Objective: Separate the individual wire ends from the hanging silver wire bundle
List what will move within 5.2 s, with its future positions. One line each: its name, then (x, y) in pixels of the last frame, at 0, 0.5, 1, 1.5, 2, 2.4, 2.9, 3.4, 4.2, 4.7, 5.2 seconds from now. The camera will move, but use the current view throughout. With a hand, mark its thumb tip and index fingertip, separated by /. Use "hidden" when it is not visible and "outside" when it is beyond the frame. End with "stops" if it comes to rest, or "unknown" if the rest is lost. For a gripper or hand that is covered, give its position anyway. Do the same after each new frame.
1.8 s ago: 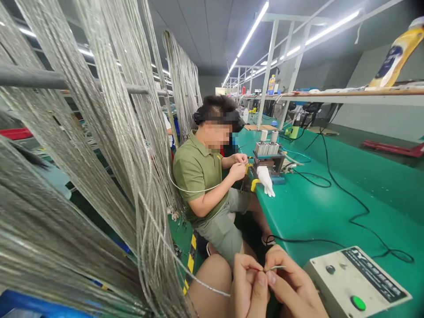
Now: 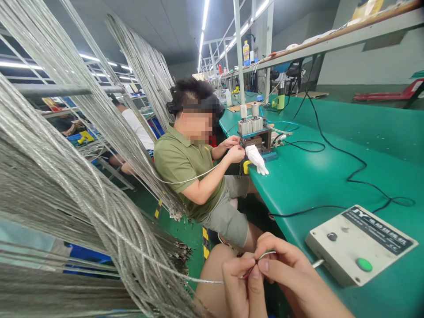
single silver braided cable: (195, 280) (201, 283) (201, 294) (199, 298) (193, 306) (194, 306) (193, 304) (189, 302) (177, 311) (186, 312) (188, 309)
left hand: (251, 265)/(250, 266) (254, 262)/(254, 263) (257, 264)/(258, 272) (262, 263)/(258, 266) (258, 269)/(258, 270) (256, 266)/(262, 266) (263, 263)/(264, 264) (261, 266)/(252, 276) (242, 273)/(247, 273) (261, 272)/(262, 277) (263, 271)/(268, 284)
right hand: (258, 260)/(259, 265) (257, 262)/(261, 267) (273, 260)/(279, 264) (285, 247)/(272, 246) (265, 269)/(263, 272) (266, 262)/(270, 269) (267, 262)/(269, 266) (262, 274)/(262, 270) (259, 294)/(250, 278) (268, 292)/(268, 284) (276, 260)/(273, 263)

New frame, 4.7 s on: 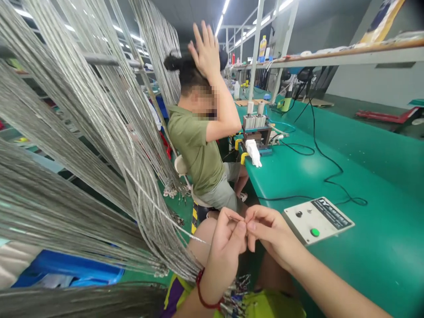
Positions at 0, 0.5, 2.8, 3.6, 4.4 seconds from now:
single silver braided cable: (191, 235) (193, 233) (180, 235) (184, 231) (192, 236)
right hand: (246, 225)/(246, 227) (254, 210)/(252, 216) (252, 216)/(243, 209) (250, 236)/(248, 237) (259, 223)/(256, 222)

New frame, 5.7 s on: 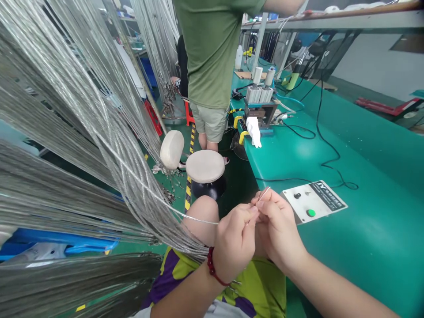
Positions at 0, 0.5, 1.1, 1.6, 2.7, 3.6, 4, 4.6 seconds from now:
single silver braided cable: (187, 216) (194, 213) (186, 205) (185, 205) (178, 216) (176, 227) (178, 226) (181, 217)
left hand: (251, 214)/(258, 216) (262, 226)/(267, 230) (243, 208)/(237, 214) (253, 214)/(246, 220) (244, 213)/(240, 220) (241, 218)/(251, 221) (245, 222)/(257, 222) (252, 221)/(250, 232)
right hand: (254, 202)/(260, 207) (286, 184)/(300, 195) (248, 207)/(243, 207) (258, 205)/(260, 214) (248, 210)/(250, 211) (242, 209)/(237, 207) (250, 207)/(248, 212) (288, 178)/(285, 183)

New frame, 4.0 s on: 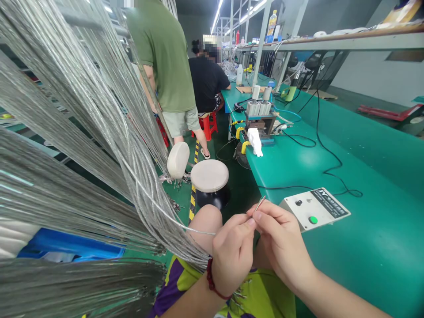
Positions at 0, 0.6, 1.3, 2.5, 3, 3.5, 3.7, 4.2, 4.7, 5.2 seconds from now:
single silver braided cable: (187, 228) (190, 219) (190, 213) (192, 221) (185, 214) (177, 232) (177, 219) (186, 214) (186, 222) (180, 206)
left hand: (248, 226)/(258, 225) (254, 224)/(252, 234) (249, 216)/(240, 223) (256, 220)/(267, 227) (259, 227)/(255, 235) (251, 240)/(244, 239) (246, 225)/(240, 223) (241, 212)/(238, 217) (247, 212)/(244, 212) (248, 207)/(252, 208)
right hand: (251, 211)/(249, 216) (284, 184)/(282, 188) (254, 211)/(256, 215) (263, 200)/(262, 205) (269, 199)/(267, 207) (263, 209)/(258, 217) (257, 213)/(245, 209) (248, 213)/(247, 219) (250, 204)/(246, 206) (257, 183)/(256, 181)

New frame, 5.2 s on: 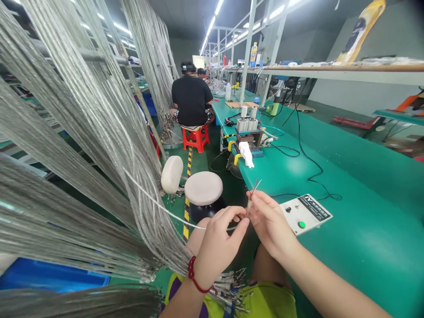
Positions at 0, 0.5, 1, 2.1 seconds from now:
single silver braided cable: (184, 222) (193, 230) (202, 226) (199, 245)
left hand: (246, 218)/(249, 218) (259, 203)/(259, 217) (266, 210)/(269, 229) (261, 222)/(267, 228)
right hand: (253, 195)/(251, 193) (257, 200)/(257, 201) (272, 198)/(280, 207) (272, 205)/(264, 204)

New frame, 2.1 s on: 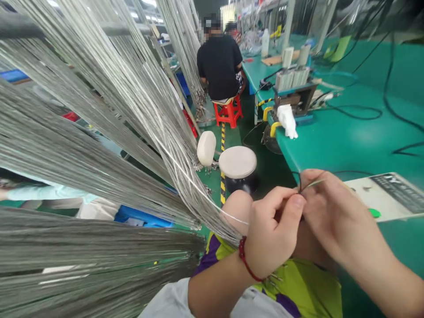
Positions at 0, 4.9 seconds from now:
single silver braided cable: (222, 211) (204, 179)
left hand: (299, 198)/(306, 206) (237, 253)/(234, 249)
right hand: (318, 178)/(306, 177) (234, 141)/(236, 140)

